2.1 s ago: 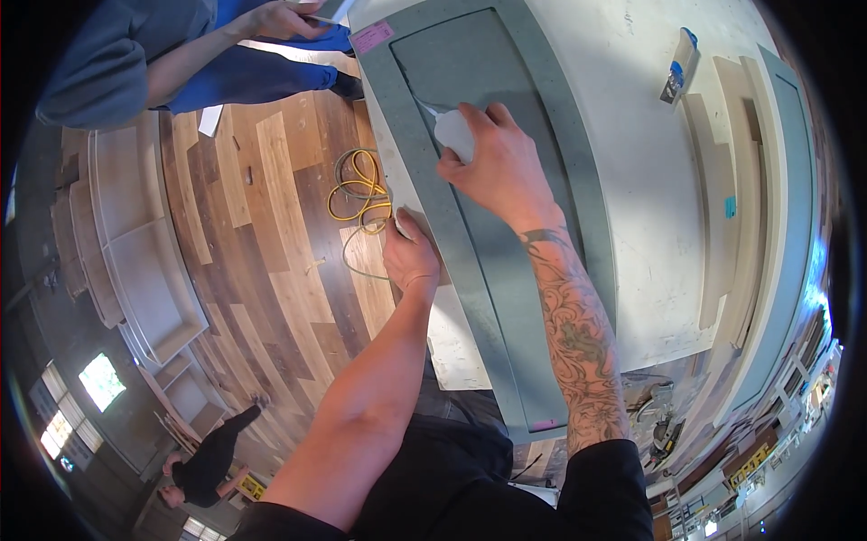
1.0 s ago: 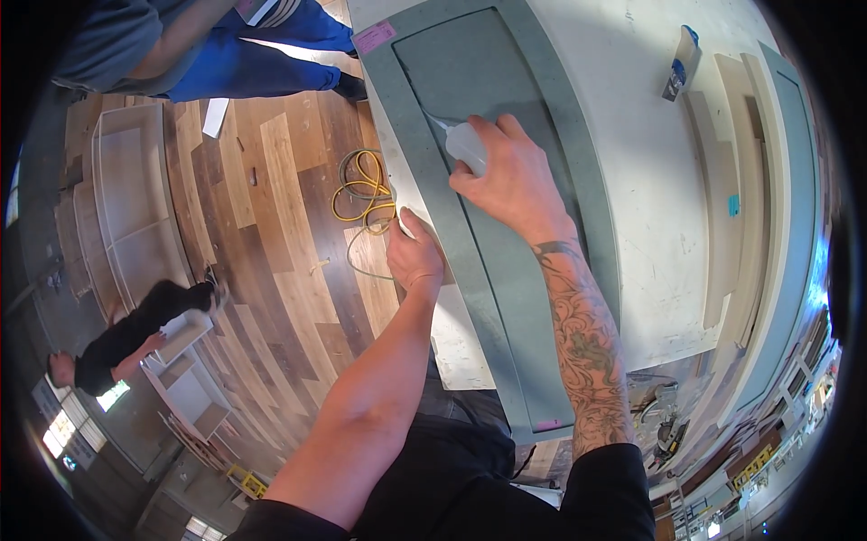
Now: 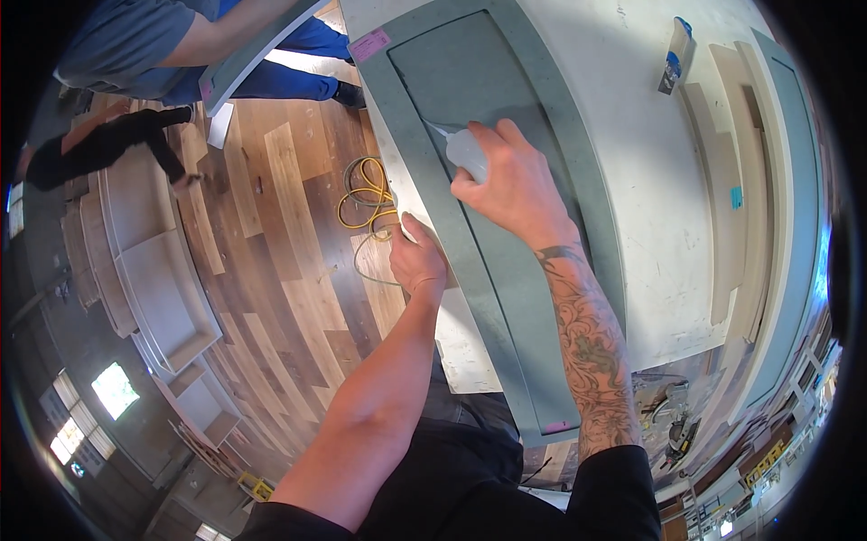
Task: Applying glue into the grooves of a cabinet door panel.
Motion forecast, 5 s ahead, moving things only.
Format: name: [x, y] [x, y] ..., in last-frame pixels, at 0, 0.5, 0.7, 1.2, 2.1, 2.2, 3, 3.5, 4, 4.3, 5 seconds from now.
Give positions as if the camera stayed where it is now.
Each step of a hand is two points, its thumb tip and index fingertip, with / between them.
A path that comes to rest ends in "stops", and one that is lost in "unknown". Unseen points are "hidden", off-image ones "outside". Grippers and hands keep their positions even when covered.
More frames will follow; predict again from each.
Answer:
white plastic glue bottle: [466, 151] [456, 135] [451, 124] [453, 127] [469, 163] [470, 164] [470, 161] [474, 172] [479, 181] stops
right hand: [470, 170]/[479, 138] [460, 152]/[463, 115] [455, 141]/[457, 109] [457, 143]/[459, 109] [474, 180]/[481, 155] [475, 181]/[482, 157] [479, 179]/[477, 143] [482, 187]/[483, 156] [487, 197]/[494, 178] [490, 201]/[497, 183] [491, 199]/[495, 176]

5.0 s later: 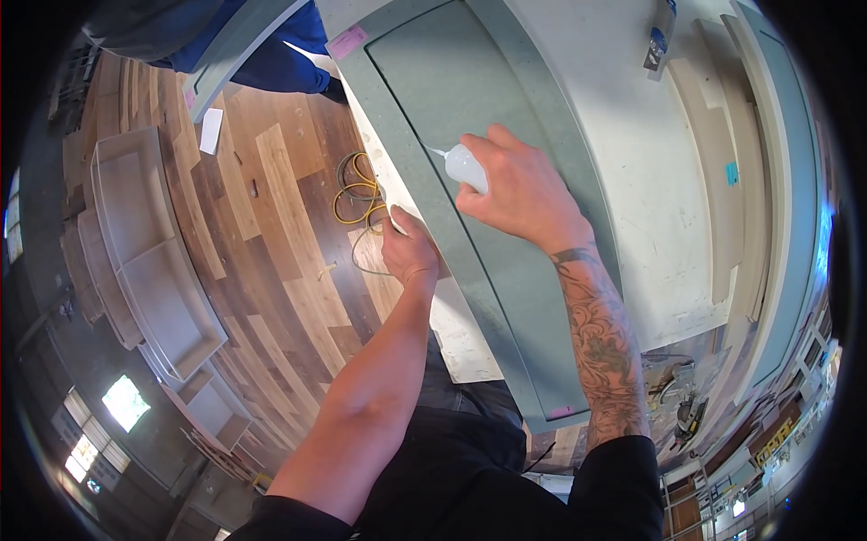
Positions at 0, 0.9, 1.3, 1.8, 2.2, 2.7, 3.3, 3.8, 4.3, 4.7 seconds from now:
white plastic glue bottle: [466, 166] [446, 127] [472, 172] [511, 212] [553, 239] [573, 174] [513, 170] [515, 156] [562, 172] [576, 171]
green cabinet door panel: [516, 243] [516, 243] [516, 243] [516, 243] [516, 243] [516, 243] [516, 243] [516, 243] [535, 230] [541, 215]
left hand: [395, 206]/[396, 215] [399, 209]/[394, 218] [402, 211]/[395, 218] [399, 207]/[395, 216] [408, 201]/[401, 204] [383, 206]/[361, 202] [388, 203]/[375, 207] [397, 200]/[368, 199] [437, 221]/[425, 186] [379, 134]/[366, 118]
right hand: [474, 184]/[478, 161] [452, 145]/[458, 125] [478, 188]/[478, 145] [500, 230]/[518, 188] [557, 256]/[569, 222] [592, 184]/[577, 152] [512, 182]/[518, 146] [501, 175]/[527, 136] [556, 182]/[586, 145] [571, 181]/[599, 145]

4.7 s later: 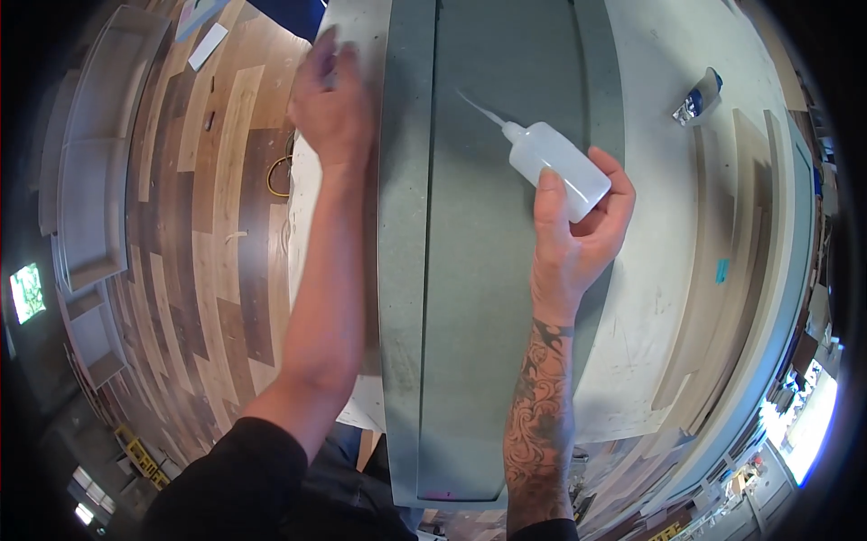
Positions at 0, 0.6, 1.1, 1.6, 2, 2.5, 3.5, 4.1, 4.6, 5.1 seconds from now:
white plastic glue bottle: [558, 169] [533, 152] [533, 157] [526, 170] [526, 185] [526, 197] [522, 228] [520, 246] [520, 263] [524, 280]
left hand: [335, 50]/[334, 33] [396, 55]/[389, 34] [400, 55]/[393, 38] [400, 53]/[392, 36] [399, 52]/[389, 33] [393, 50]/[384, 32] [395, 46]/[386, 28] [394, 44]/[384, 26] [397, 43]/[392, 27] [396, 39]/[393, 25]
right hand: [548, 172]/[597, 152] [511, 150]/[565, 126] [509, 156]/[563, 133] [504, 167]/[556, 143] [503, 183]/[558, 155] [505, 197]/[557, 170] [505, 227]/[557, 192] [501, 248]/[553, 211] [503, 267]/[553, 226] [507, 283]/[557, 240]

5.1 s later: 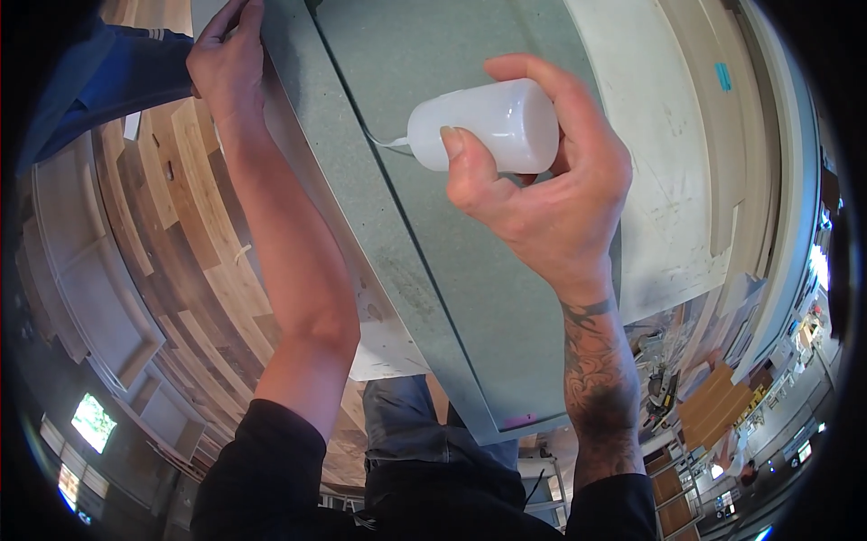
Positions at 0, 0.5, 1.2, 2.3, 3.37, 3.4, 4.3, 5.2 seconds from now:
white plastic glue bottle: [482, 128] [488, 149] [497, 185] [512, 245] [523, 290] [523, 291] [528, 320] [562, 327]
left hand: outside outside outside outside outside outside outside [290, 290]/[292, 276]
right hand: [465, 141]/[497, 67] [471, 162]/[502, 85] [484, 197]/[514, 120] [501, 254]/[531, 181] [518, 303]/[548, 231] [518, 304]/[546, 233] [524, 333]/[547, 272] [564, 339]/[576, 303]

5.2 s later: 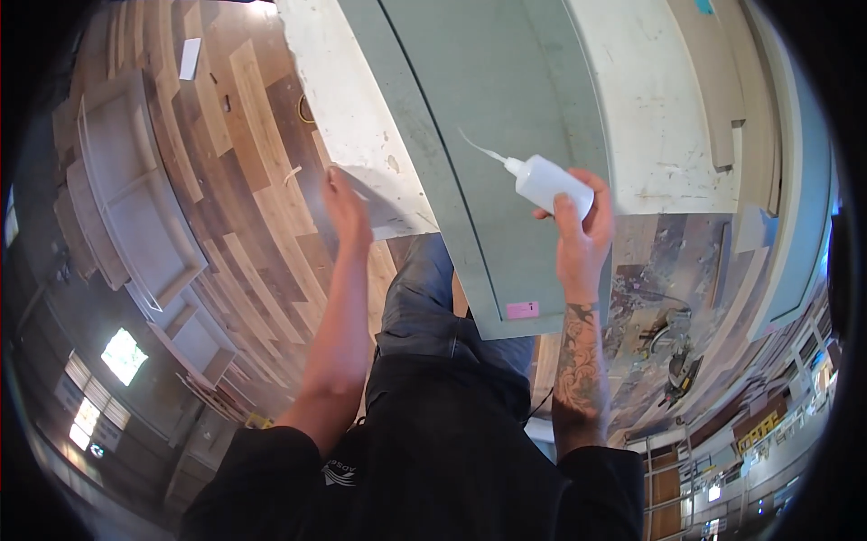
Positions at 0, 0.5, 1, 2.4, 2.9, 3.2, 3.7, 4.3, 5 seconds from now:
white plastic glue bottle: [553, 188] [529, 197] [536, 189] [522, 215] [525, 221] [525, 225] [525, 231] [530, 242] [532, 252]
left hand: [329, 167]/[333, 163] [338, 165]/[352, 170] stops
right hand: [553, 196]/[567, 172] [556, 205]/[540, 169] [518, 210]/[540, 162] [534, 209]/[518, 211] [537, 214]/[520, 217] [536, 218]/[522, 220] [536, 224]/[523, 227] [538, 236]/[527, 236] [536, 248]/[532, 245]

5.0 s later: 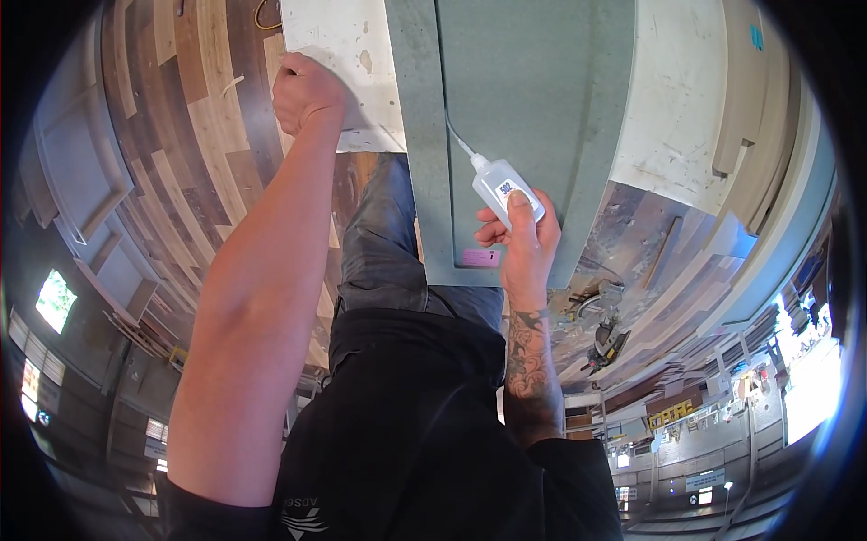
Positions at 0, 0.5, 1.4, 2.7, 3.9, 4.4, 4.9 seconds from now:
white plastic glue bottle: [508, 195] [507, 203] [507, 217] [501, 233] [507, 238] [505, 246] [506, 247]
right hand: [517, 192]/[507, 187] [513, 202]/[506, 197] [515, 215]/[508, 209] [490, 239]/[512, 222] [492, 255]/[525, 219] stops

